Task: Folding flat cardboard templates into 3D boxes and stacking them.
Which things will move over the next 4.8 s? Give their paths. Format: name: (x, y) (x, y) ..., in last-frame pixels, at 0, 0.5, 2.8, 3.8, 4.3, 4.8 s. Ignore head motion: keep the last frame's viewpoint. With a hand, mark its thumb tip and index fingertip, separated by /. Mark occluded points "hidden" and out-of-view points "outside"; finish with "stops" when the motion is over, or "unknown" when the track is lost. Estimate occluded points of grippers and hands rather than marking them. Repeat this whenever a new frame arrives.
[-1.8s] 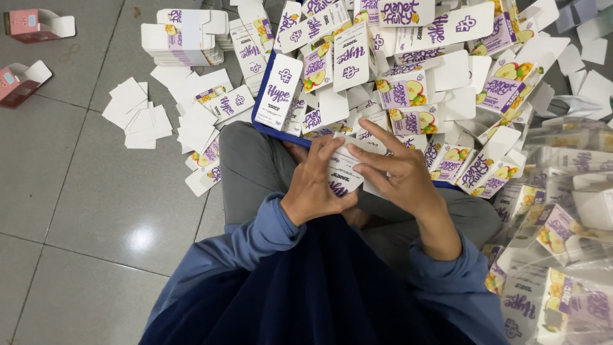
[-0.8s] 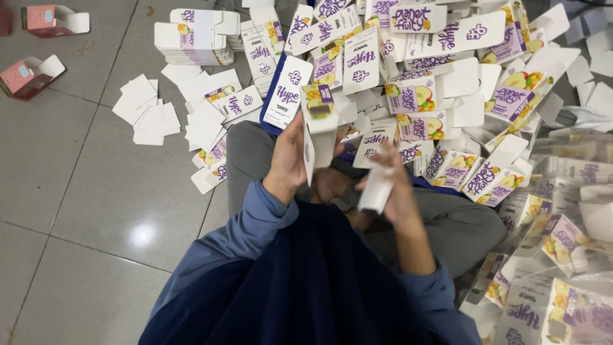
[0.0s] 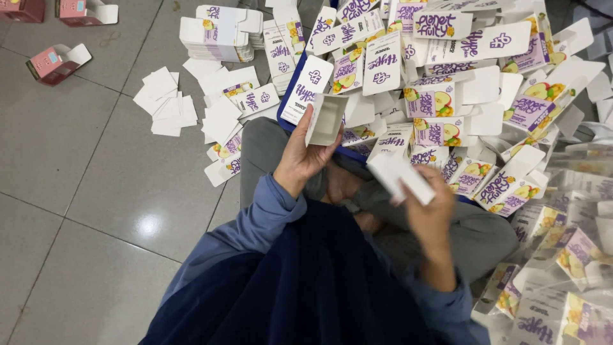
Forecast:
white and purple Hype juice carton: (326, 120) (338, 131) hidden (457, 22) stops
white and purple Hype juice carton: (251, 99) (251, 99) (251, 99) (252, 104) (231, 74) (358, 163)
left hand: (310, 104)/(334, 114) (319, 112)/(340, 122) (321, 146)/(336, 141) (243, 113)/(235, 81) (228, 78)/(219, 70) (354, 171)/(353, 170)
right hand: (395, 186)/(399, 171) (367, 128)/(356, 130) (565, 17)/(606, 34) (460, 195)/(476, 174) (448, 190)/(464, 170) (367, 195)/(394, 160)

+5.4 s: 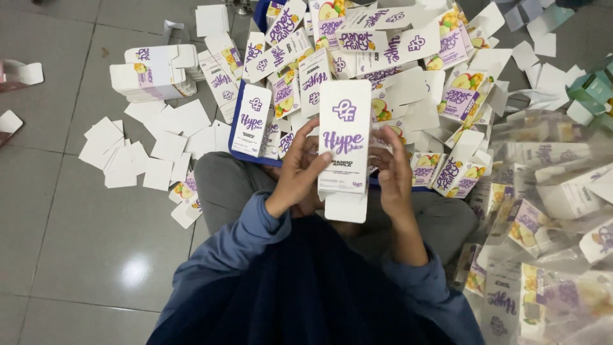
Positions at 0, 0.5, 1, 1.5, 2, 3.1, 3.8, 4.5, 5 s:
white and purple Hype juice carton: (344, 149) (359, 137) (381, 122) (372, 134) (361, 115) (329, 166) (333, 176) (341, 157) (350, 149)
left hand: (329, 155)/(318, 120) (321, 121)/(336, 107) (364, 149)/(358, 93) (349, 148)/(344, 99) (360, 145)/(322, 88) (337, 158)/(330, 146) (338, 157)/(323, 149) (354, 176)/(335, 111) (355, 174)/(335, 120)
right hand: (385, 175)/(386, 128) (367, 151)/(373, 128) (377, 151)/(395, 112) (396, 137)/(390, 111) (373, 145)/(398, 104) (348, 153)/(349, 160) (347, 152)/(352, 150) (365, 141)/(353, 125) (365, 136)/(364, 122)

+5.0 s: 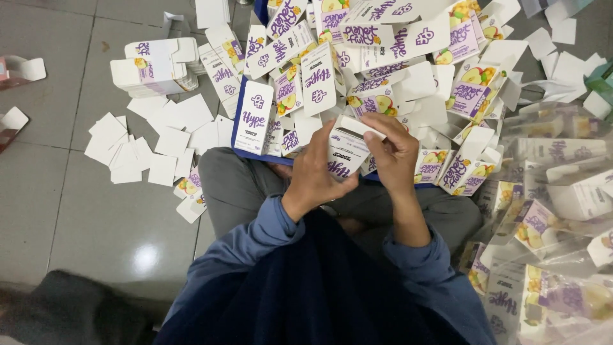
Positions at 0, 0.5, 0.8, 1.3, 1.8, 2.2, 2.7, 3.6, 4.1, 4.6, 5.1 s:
white and purple Hype juice carton: (348, 150) (348, 152) (344, 152) (334, 157) (331, 174) (329, 180) (333, 178) (343, 162) (327, 137) (337, 142) (333, 132)
white cardboard insert: (172, 142) (172, 142) (172, 142) (172, 142) (172, 142) (176, 146) (222, 155) (387, 173) (399, 172) (355, 150) hidden
left hand: (355, 172)/(334, 117) (353, 177)/(336, 118) (349, 177)/(330, 116) (338, 184)/(323, 124) (167, 146)/(145, 140) (189, 156)/(160, 149) (229, 178)/(226, 152) (332, 179)/(348, 154) (308, 130)/(330, 136) (317, 134)/(336, 142) (313, 131)/(333, 138)
right hand: (366, 132)/(364, 118) (370, 147)/(359, 130) (353, 159)/(351, 133) (334, 160)/(328, 139) (350, 166)/(353, 136) (343, 172)/(349, 147) (346, 170)/(356, 146) (417, 170)/(412, 158) (417, 174)/(418, 178) (383, 153)/(357, 153) (348, 147)/(344, 144)

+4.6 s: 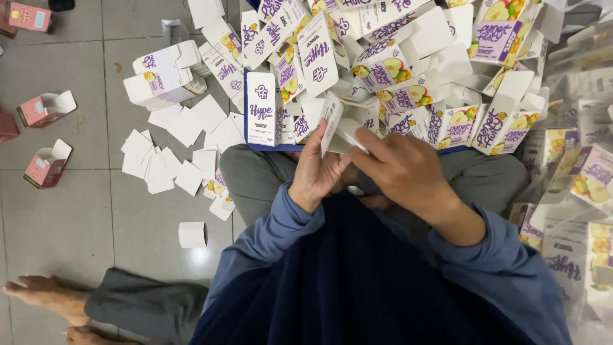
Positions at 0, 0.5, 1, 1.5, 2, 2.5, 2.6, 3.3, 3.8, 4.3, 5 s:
white and purple Hype juice carton: (343, 125) (336, 115) (337, 112) (331, 115) (332, 118) (290, 116) (290, 114) (335, 135) outside (379, 10) (379, 10)
white and purple Hype juice carton: (262, 108) (262, 108) (262, 108) (262, 108) (262, 108) (262, 108) (262, 108) (262, 108) (253, 104) (258, 144) (248, 102)
left hand: (320, 120)/(342, 123) (313, 119)/(338, 121) (309, 118)/(337, 120) (305, 116)/(335, 121) (306, 120)/(332, 123) (263, 117)/(293, 115) (263, 116)/(293, 113) (315, 158)/(276, 135) (275, 125)/(233, 109) (276, 135)/(237, 139) (268, 126)/(220, 114)
right hand: (383, 135)/(357, 140) (350, 131)/(345, 129) (346, 127)/(347, 130) (348, 126)/(334, 120) (340, 133)/(326, 130) (476, 269)/(471, 261) (489, 286)/(487, 278) (316, 182)/(358, 105) outside (394, 37)/outside (357, 93)/(359, 62)

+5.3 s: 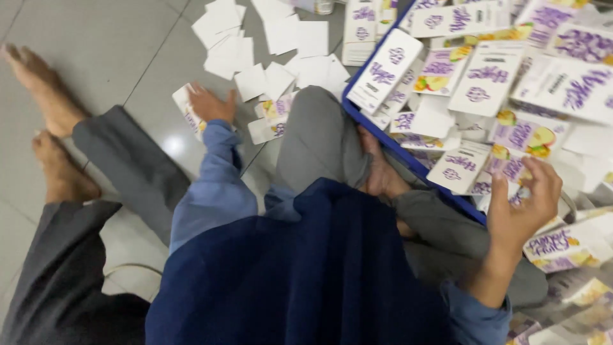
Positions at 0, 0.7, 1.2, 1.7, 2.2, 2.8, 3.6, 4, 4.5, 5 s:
white and purple Hype juice carton: (194, 110) (216, 68) (436, 123) (451, 175) (481, 185) (460, 193) (467, 186) (460, 187) (463, 189) (454, 182)
left hand: (236, 89)/(195, 81) (244, 86)/(211, 71) (418, 151)/(411, 107) (431, 152)/(440, 125) (466, 197)/(490, 146) (454, 195)/(465, 166) (442, 207)/(446, 124) (438, 210)/(441, 128) (436, 210)/(440, 126) (430, 201)/(427, 122)
right hand: (501, 174)/(524, 157) (455, 176)/(474, 159) (423, 160)/(478, 126) (446, 188)/(471, 166) (462, 191)/(517, 165) (467, 184)/(476, 186) (480, 197)/(486, 171) (483, 178)/(485, 162) (484, 198)/(481, 166) (446, 186)/(458, 163)

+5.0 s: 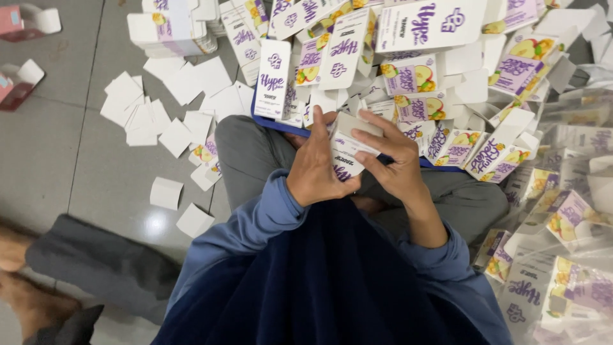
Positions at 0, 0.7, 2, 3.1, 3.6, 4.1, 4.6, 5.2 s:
white and purple Hype juice carton: (353, 147) (356, 158) (333, 169) (315, 99) (306, 99) (316, 102) (333, 104) (330, 106)
white cardboard insert: (166, 193) (166, 193) hidden (347, 134) (390, 130) (379, 129) hidden hidden
left hand: (356, 172)/(310, 108) (185, 157)/(167, 137) (170, 182)/(171, 183) (329, 125)/(330, 116) (298, 102)/(260, 74) (296, 90)/(314, 94) (316, 94)/(330, 101) (314, 93)/(328, 103)
right hand: (355, 153)/(353, 129) (360, 167)/(380, 122) (331, 178)/(344, 133) (373, 143)/(387, 94) (400, 133)/(416, 121) (370, 144)/(387, 132) (345, 132)/(337, 133) (340, 108)/(344, 123)

